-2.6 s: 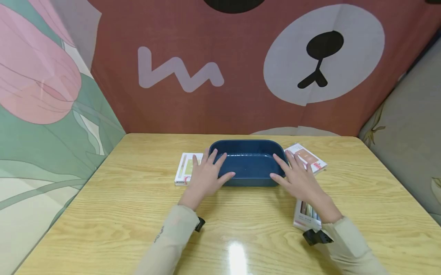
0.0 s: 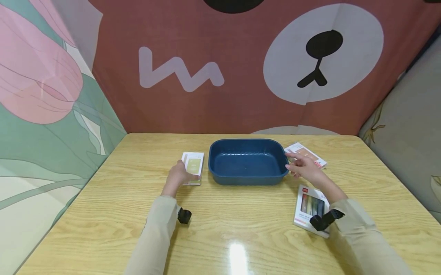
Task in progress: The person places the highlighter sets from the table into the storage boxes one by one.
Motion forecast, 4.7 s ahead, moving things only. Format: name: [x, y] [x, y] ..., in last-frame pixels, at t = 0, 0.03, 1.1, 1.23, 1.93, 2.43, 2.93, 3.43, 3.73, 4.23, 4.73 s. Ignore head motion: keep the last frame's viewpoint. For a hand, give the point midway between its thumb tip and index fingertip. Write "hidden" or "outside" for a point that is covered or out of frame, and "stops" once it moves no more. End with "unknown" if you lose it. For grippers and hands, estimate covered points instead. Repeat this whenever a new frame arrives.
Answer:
white and yellow highlighter box: [192, 167] [191, 167] [192, 166] [193, 166] [194, 166] [191, 161] [189, 148] [202, 146] [209, 148] [220, 154] [224, 156]
left hand: [191, 170] [191, 170] [188, 168] [184, 165] [185, 166] [182, 161] [180, 151] [193, 147] [200, 149] [212, 153] [218, 156]

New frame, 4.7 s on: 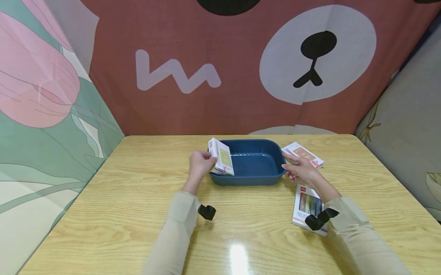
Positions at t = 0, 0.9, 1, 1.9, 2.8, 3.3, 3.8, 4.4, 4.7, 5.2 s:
white and yellow highlighter box: [222, 157] [224, 159] [224, 159] [226, 161] [229, 164] stops
left hand: [216, 157] [219, 163] [219, 163] [220, 166] [213, 156] stops
right hand: [285, 159] [285, 159] [285, 159] [284, 159] [285, 159] [286, 159] [299, 157] [309, 156] [310, 156] [311, 163]

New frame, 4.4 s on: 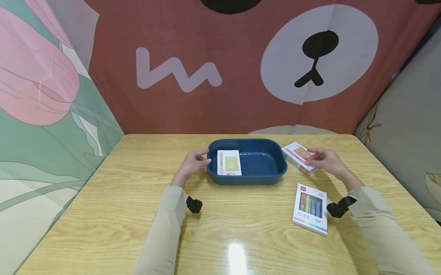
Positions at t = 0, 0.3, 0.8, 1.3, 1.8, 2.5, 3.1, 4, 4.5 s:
white and orange highlighter box: [302, 157] [302, 156] [302, 156] [303, 157] [304, 157] [306, 158] [307, 158] [301, 148] [288, 149]
right hand: [309, 156] [310, 156] [312, 162] [312, 162] [315, 161] [319, 158] [321, 158] [312, 148] [302, 150]

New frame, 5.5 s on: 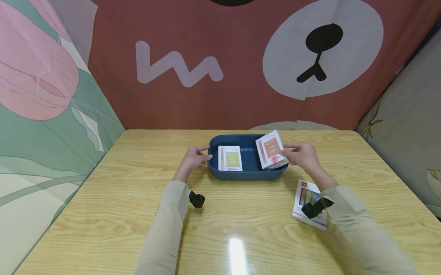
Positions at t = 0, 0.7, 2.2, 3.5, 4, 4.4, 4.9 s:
white and orange highlighter box: [272, 150] [266, 153] [262, 159] stops
right hand: [284, 149] [277, 153] [279, 158] [303, 185] [316, 192] stops

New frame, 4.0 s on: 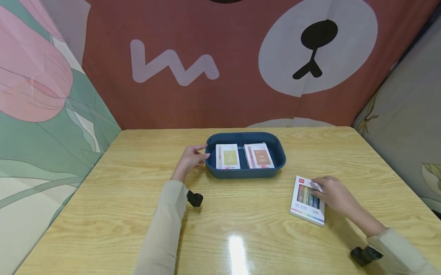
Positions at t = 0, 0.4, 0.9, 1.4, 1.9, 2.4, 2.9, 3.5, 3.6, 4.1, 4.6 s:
multicolor highlighter box with window: [308, 200] [308, 200] [309, 200] [308, 200] [309, 200] [309, 194] [306, 190] [311, 187] [311, 187] [314, 183] [314, 165]
right hand: [314, 188] [317, 188] [317, 188] [317, 188] [317, 187] [320, 179] [316, 179] [322, 177] [322, 177] [327, 172] [326, 154]

